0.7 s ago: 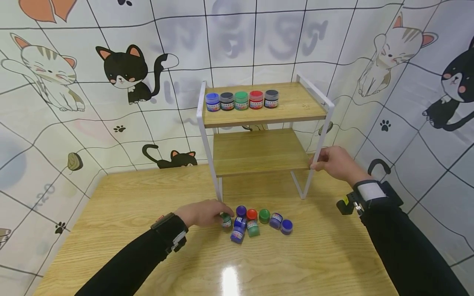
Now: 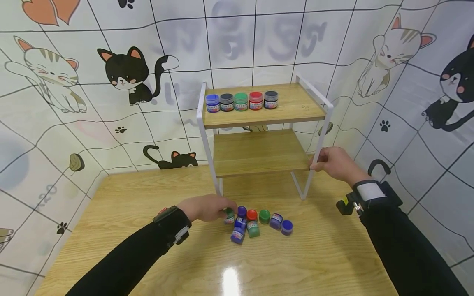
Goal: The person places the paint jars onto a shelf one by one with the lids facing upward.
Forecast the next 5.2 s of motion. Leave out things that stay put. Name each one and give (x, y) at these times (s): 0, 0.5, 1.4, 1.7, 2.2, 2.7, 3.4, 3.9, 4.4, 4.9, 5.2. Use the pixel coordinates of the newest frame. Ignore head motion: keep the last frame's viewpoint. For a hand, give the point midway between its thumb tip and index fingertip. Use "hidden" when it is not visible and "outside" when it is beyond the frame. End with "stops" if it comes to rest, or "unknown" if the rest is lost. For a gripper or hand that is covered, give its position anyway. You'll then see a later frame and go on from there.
green paint jar: (230, 216) (238, 210) (253, 194) (263, 175) (281, 143) (292, 109) (286, 99) stops
left hand: (235, 216) (245, 211) (260, 194) (270, 175) (288, 142) (299, 109) (293, 95) (294, 96) (301, 101) (295, 133) (287, 161)

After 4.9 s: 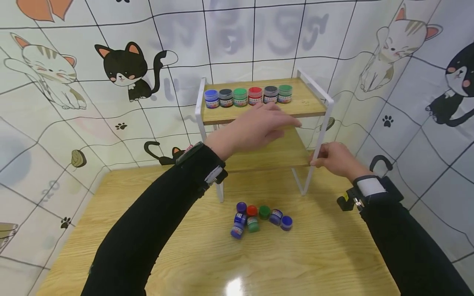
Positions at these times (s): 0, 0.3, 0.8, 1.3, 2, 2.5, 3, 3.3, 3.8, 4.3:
left hand: (294, 130) (286, 158) (262, 192) (235, 195) (211, 177) (217, 173) (219, 173) stops
right hand: (314, 162) (315, 162) (315, 162) (315, 162) (321, 170) (297, 206) (255, 216) (242, 223) (237, 230) (234, 232)

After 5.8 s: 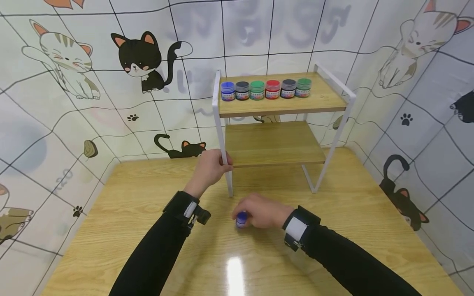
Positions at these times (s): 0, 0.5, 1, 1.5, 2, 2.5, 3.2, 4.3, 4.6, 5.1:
blue paint jar: (241, 220) (248, 215) (258, 205) (269, 189) (282, 167) (297, 144) (321, 93) (318, 88) stops
right hand: (241, 223) (246, 218) (258, 207) (270, 192) (283, 169) (298, 144) (323, 91) (322, 83) (321, 82) (320, 77)

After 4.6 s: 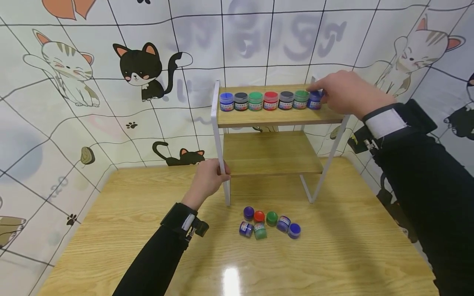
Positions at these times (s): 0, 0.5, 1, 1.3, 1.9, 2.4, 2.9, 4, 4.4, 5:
right hand: (318, 93) (317, 88) (298, 108) (286, 121) (264, 157) (256, 197) (253, 225) (247, 234) (245, 238) (242, 240)

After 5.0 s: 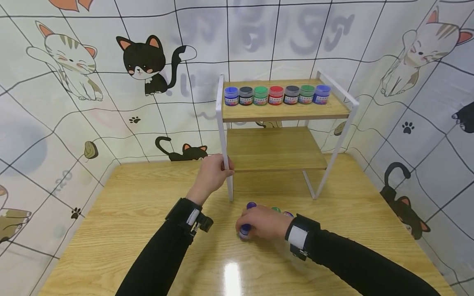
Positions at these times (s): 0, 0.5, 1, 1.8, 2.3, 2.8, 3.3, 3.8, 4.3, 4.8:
small dark blue paint jar: (245, 231) (245, 227) (248, 218) (251, 192) (249, 164) (242, 156) (238, 156) stops
right hand: (245, 235) (245, 231) (248, 219) (251, 193) (250, 165) (243, 156) (238, 155) (237, 155) (238, 150) (252, 166)

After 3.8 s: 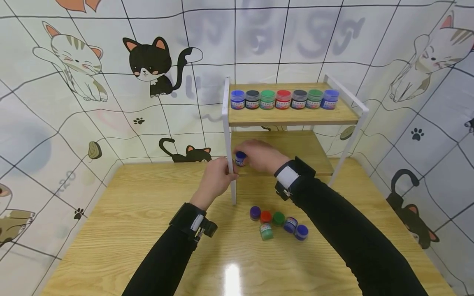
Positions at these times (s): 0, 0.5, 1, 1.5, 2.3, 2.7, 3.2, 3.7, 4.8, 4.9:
right hand: (242, 159) (243, 154) (257, 170) (261, 205) (254, 212) (253, 217) (250, 221) (248, 215) stops

